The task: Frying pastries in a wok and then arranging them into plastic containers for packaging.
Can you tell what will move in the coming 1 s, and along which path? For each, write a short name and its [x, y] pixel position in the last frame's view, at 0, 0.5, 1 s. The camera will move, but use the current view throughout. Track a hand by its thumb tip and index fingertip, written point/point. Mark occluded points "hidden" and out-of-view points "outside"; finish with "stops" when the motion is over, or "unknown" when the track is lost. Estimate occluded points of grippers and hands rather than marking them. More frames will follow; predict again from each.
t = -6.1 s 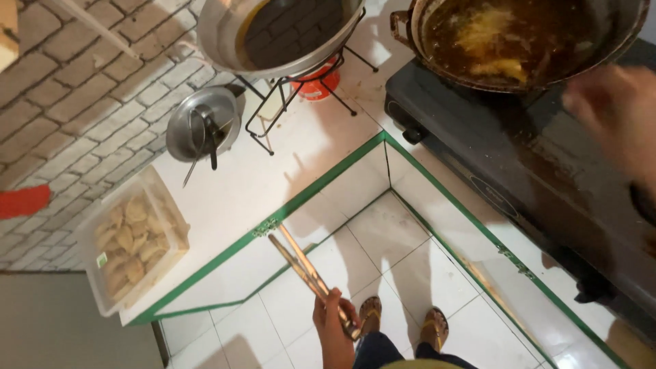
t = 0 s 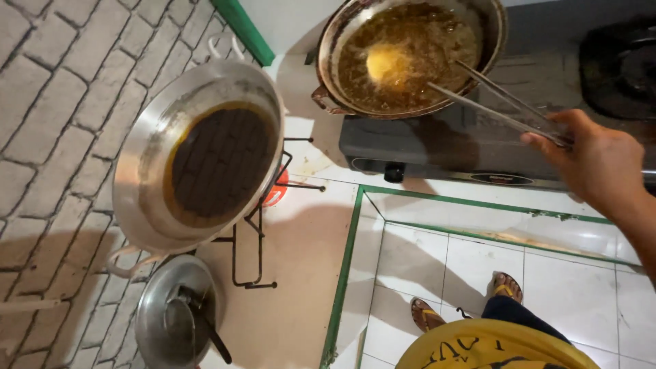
metal tongs: [507, 111] [514, 102] [515, 93]
wire mesh strainer: [184, 330] [175, 336] [166, 342]
right hand: [529, 142]/[557, 117] [539, 135]/[565, 109] [548, 118]/[566, 94]

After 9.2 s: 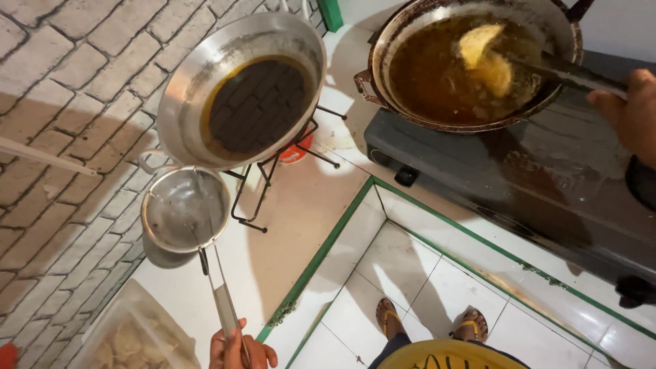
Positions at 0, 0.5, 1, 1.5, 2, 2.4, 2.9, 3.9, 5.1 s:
metal tongs: [574, 75] [527, 90] [501, 106] [507, 113] [558, 124] [634, 147] outside outside outside
wire mesh strainer: [193, 232] [235, 199] [256, 199] [269, 192] [355, 97] [392, 82] [442, 94] [455, 77] [502, 86]
half-moon pastry: [495, 75] [485, 83] [456, 93] [456, 93] [456, 93] [456, 93] [466, 81] [474, 61] [497, 106]
half-moon pastry: [478, 43] [478, 43] [478, 43] [478, 43] [478, 43] [478, 43] [481, 61] [493, 52] [554, 77]
left hand: [235, 333]/[246, 324] [263, 314]/[279, 310] [279, 309]/[296, 309] [286, 302]/[301, 304] [343, 192]/[344, 205] [382, 137]/[382, 140] [425, 129]/[430, 132] [427, 124]/[429, 133] [456, 171]/[456, 158]
right hand: [590, 91]/[625, 92] [542, 94]/[580, 108] [509, 117]/[542, 107] [524, 136]/[564, 125] [584, 149]/[610, 149] outside outside outside outside

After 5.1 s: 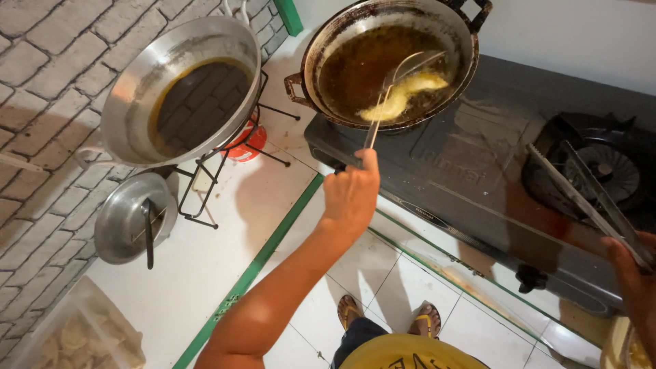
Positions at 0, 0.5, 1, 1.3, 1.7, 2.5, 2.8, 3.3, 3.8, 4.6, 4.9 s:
metal tongs: [591, 203] [593, 202] [594, 200] [596, 204] [599, 209] [598, 212] [592, 211] [591, 217] [590, 217] [585, 218] [582, 216]
wire mesh strainer: [395, 90] [352, 91] [358, 103] [380, 102] [383, 91] [393, 74] [380, 84] [378, 92] [376, 92] [376, 83] [375, 85]
half-moon pastry: [386, 108] [386, 109] [384, 106] [402, 97] [405, 85] [412, 64] [397, 74] [389, 78] [390, 81] [397, 69] [397, 76]
half-moon pastry: [422, 82] [417, 79] [417, 79] [409, 70] [403, 58] [403, 41] [387, 53] [378, 56] [372, 58] [368, 56] [369, 53]
left hand: [362, 168]/[358, 155] [318, 146]/[316, 152] [334, 145]/[343, 147] [355, 130]/[365, 136] [355, 124]/[364, 130] [366, 110]/[375, 118] [358, 117]/[367, 123] [360, 125]/[369, 127] [359, 124]/[368, 127] [355, 117]/[362, 127] [352, 121]/[358, 133]

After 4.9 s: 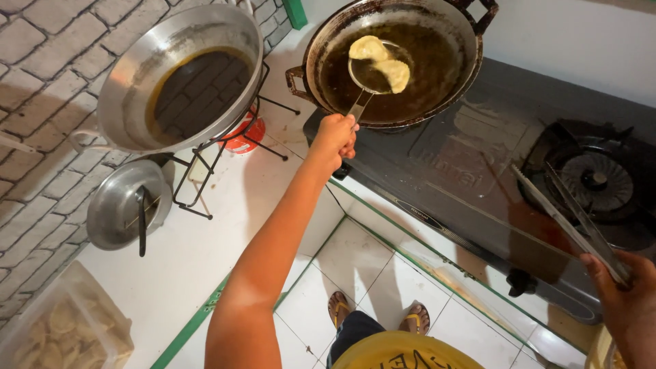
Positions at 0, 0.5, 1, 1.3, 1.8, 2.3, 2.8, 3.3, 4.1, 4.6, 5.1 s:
metal tongs: [571, 222] [573, 225] [564, 220] [560, 218] [549, 216] [512, 208] [492, 195] [428, 147] [404, 78] [402, 85] [417, 94]
wire mesh strainer: [373, 82] [382, 89] [384, 86] [385, 87] [369, 83] [356, 68] [348, 78] [341, 75] [336, 58] [340, 68] [352, 72]
half-moon pastry: [396, 74] [399, 83] [405, 78] [406, 77] [388, 75] [374, 64] [365, 72] [360, 70] [360, 61] [363, 72] [377, 76]
half-moon pastry: [368, 48] [376, 60] [378, 53] [378, 54] [363, 46] [355, 29] [346, 42] [340, 40] [336, 19] [340, 32] [352, 37]
left hand: [349, 117]/[354, 129] [361, 121]/[367, 130] [361, 121]/[368, 132] [359, 124]/[367, 135] [338, 126]/[342, 137] [324, 110]/[323, 123] [317, 111]/[320, 123] [309, 109]/[308, 120] [308, 117]/[307, 129] [310, 122]/[313, 130] [320, 132]/[317, 134]
right hand: [587, 258]/[616, 254] [587, 262]/[616, 256] [577, 254]/[607, 253] [573, 252]/[601, 250] [563, 251]/[575, 244] [516, 246]/[543, 240] [491, 246]/[519, 234] [434, 189]/[458, 176] [411, 92]/[435, 104] [415, 102]/[429, 111] [440, 119]/[446, 124]

